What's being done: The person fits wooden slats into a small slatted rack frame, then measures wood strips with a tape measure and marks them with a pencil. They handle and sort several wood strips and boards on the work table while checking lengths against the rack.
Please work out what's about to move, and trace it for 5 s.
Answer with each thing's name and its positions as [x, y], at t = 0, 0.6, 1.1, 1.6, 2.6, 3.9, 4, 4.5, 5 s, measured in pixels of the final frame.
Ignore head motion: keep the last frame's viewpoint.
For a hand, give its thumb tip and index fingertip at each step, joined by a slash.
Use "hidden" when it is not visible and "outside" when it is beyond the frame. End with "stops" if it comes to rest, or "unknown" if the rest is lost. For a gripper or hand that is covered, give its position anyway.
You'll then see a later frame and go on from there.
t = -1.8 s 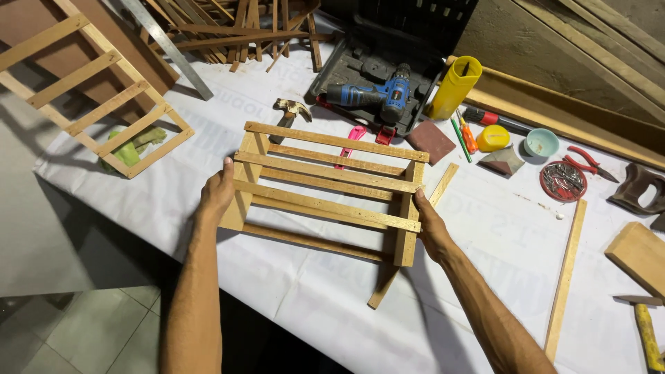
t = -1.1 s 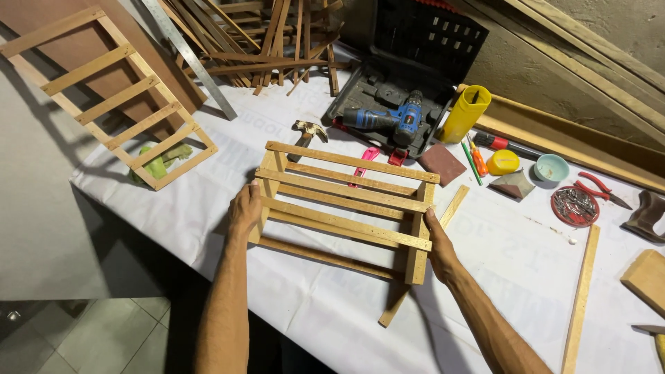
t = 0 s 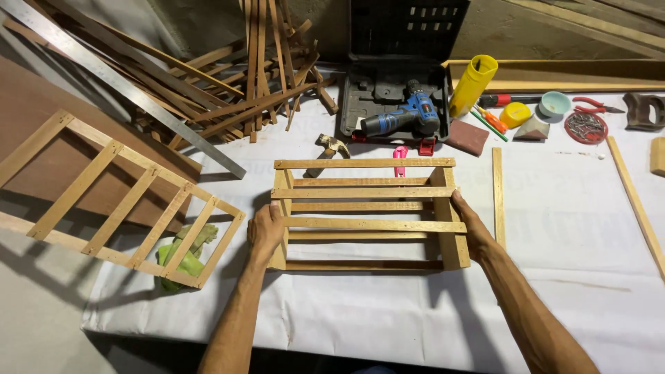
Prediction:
slatted wooden rack: [366, 212] [362, 209] [350, 204] stops
light wood strip with patterned grain: [499, 203] [499, 203] [499, 203] [499, 203] [580, 212] [614, 214] [617, 218] [607, 225] [595, 236]
left hand: [275, 202]/[277, 215] [272, 194]/[271, 201] [380, 171]/[372, 162] [577, 194]/[561, 180] [594, 200]/[592, 207] [619, 222]/[607, 212] [622, 224]/[611, 215] [624, 230]/[606, 226] [601, 231]/[585, 221]
right hand: [457, 195]/[438, 199] [452, 194]/[436, 197] [503, 188]/[487, 197] [644, 206]/[634, 210] [657, 208]/[641, 208] outside outside outside [601, 220]/[606, 207]

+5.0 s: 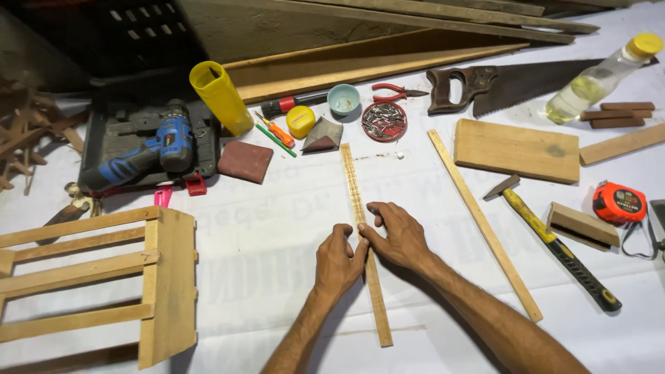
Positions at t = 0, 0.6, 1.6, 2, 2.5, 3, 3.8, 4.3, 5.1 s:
light wood strip with patterned grain: [366, 245] [380, 244] [367, 244] stops
brown sanding block: [582, 226] [582, 226] [560, 209] [557, 206] [556, 223] [378, 234] [359, 212] [356, 187] [363, 222]
left hand: [365, 240]/[350, 231] [395, 231]/[379, 207] [565, 224]/[554, 215] [553, 231]/[546, 216] [541, 238]/[534, 195] [370, 251]/[371, 244] [343, 230]/[352, 212] [340, 208]/[350, 195] [348, 245]/[355, 227]
right hand: [362, 227]/[372, 207] [427, 233]/[428, 216] [568, 235]/[582, 201] [564, 234]/[579, 222] [559, 241]/[565, 230] [404, 252]/[384, 236] [374, 233]/[360, 213] [369, 207]/[357, 190] [379, 245]/[362, 226]

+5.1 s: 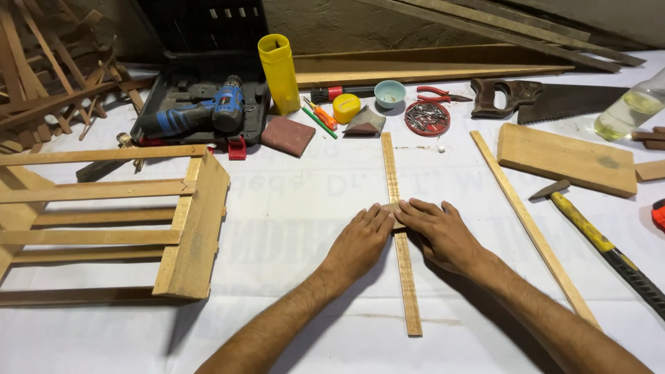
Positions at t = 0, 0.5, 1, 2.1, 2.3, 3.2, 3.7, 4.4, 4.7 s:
brown sanding block: [395, 215] [385, 179] [399, 261] [392, 195] [392, 211] [400, 218] [398, 258] [382, 179] [389, 219]
left hand: [379, 232]/[388, 215] [378, 192]/[384, 184] [371, 278]/[391, 258] [382, 207]/[384, 197] [385, 218]/[386, 214] [393, 231]/[391, 220] [390, 280]/[391, 259] [371, 194]/[372, 192] [379, 239]/[380, 225]
right hand: [412, 237]/[396, 215] [402, 195]/[392, 178] [418, 286]/[402, 255] [402, 210]/[395, 192] [405, 225]/[395, 207] [413, 236]/[401, 217] [424, 286]/[401, 255] [402, 199]/[386, 175] [405, 241]/[394, 216]

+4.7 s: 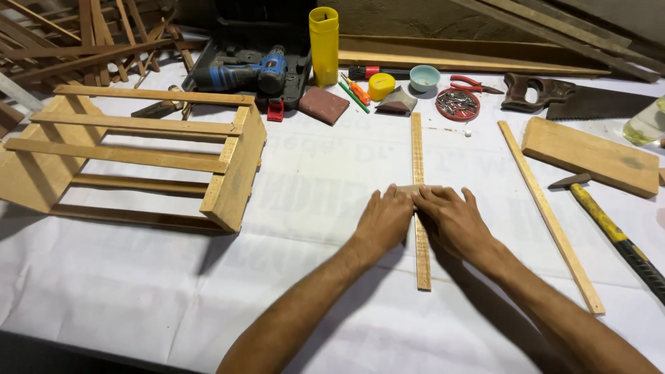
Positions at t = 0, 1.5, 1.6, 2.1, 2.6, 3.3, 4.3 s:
light wood strip with patterned grain: [420, 203] [420, 203] [420, 203] [420, 203] [420, 203] [379, 194] [410, 195]
brown sanding block: [414, 192] [430, 213] [456, 223] [601, 266] [599, 270] [613, 273] [613, 273]
left hand: [400, 213]/[403, 201] [413, 209]/[416, 212] [433, 212]/[441, 214] [586, 236]/[589, 223] [516, 209]/[519, 191] [382, 212]/[368, 193] [394, 189]/[400, 183]
right hand: [425, 218]/[417, 193] [448, 230]/[433, 210] [480, 237]/[460, 223] [627, 270]/[628, 255] [596, 250]/[619, 248] [432, 202]/[432, 187] [448, 195]/[448, 189]

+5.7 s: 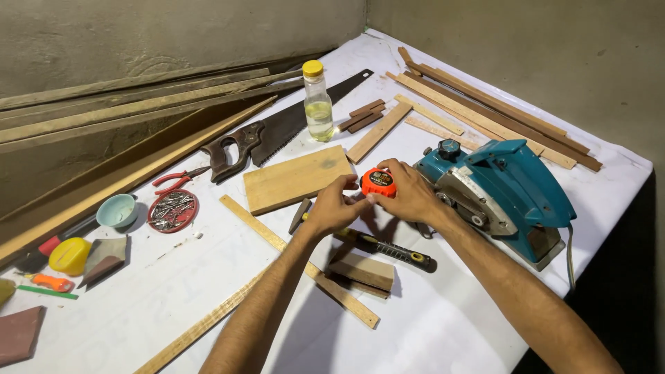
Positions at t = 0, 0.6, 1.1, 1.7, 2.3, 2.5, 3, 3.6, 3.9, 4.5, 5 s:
orange tape measure: [379, 183] [320, 257] [219, 342] [187, 338] [206, 335] [205, 337] [202, 345] [212, 357] [214, 354] outside outside
left hand: [372, 200]/[354, 178] [313, 224]/[307, 237] [189, 324]/[194, 333] outside outside outside outside outside outside outside/[163, 364] outside
right hand: [373, 198]/[383, 167] [315, 290]/[308, 227] outside/[181, 319] [186, 347]/[183, 333] [207, 347]/[208, 325] [211, 349]/[210, 325] [204, 356]/[207, 328] [213, 372]/[189, 332] outside/[191, 332] outside outside

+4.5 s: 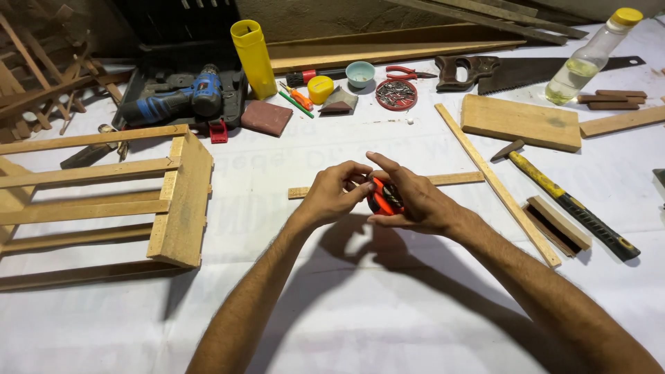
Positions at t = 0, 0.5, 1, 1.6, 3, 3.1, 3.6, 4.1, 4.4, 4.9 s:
orange tape measure: [383, 197] [344, 190] [405, 182] [410, 179] [395, 187] [394, 189] [398, 188] [412, 192] stops
small white chalk piece: [409, 122] [409, 122] [409, 122] [409, 122] [409, 122] [409, 122] [409, 122] [409, 122] [408, 126] [385, 140]
left hand: [372, 187]/[369, 173] [328, 179]/[328, 182] [277, 189]/[274, 194] [280, 187]/[280, 186] [289, 189]/[288, 188] [289, 189]/[289, 187] [292, 194]/[291, 184] [354, 145]/[350, 134] [372, 137]/[368, 127] [333, 151]/[330, 139]
right hand: [372, 223]/[370, 154] [328, 206]/[333, 166] [396, 187]/[395, 176] [395, 194]/[398, 177] [379, 202]/[391, 182] [378, 205]/[389, 184] [380, 203]/[386, 172] [423, 131]/[424, 129] [409, 125]/[410, 119] [386, 139]/[392, 133]

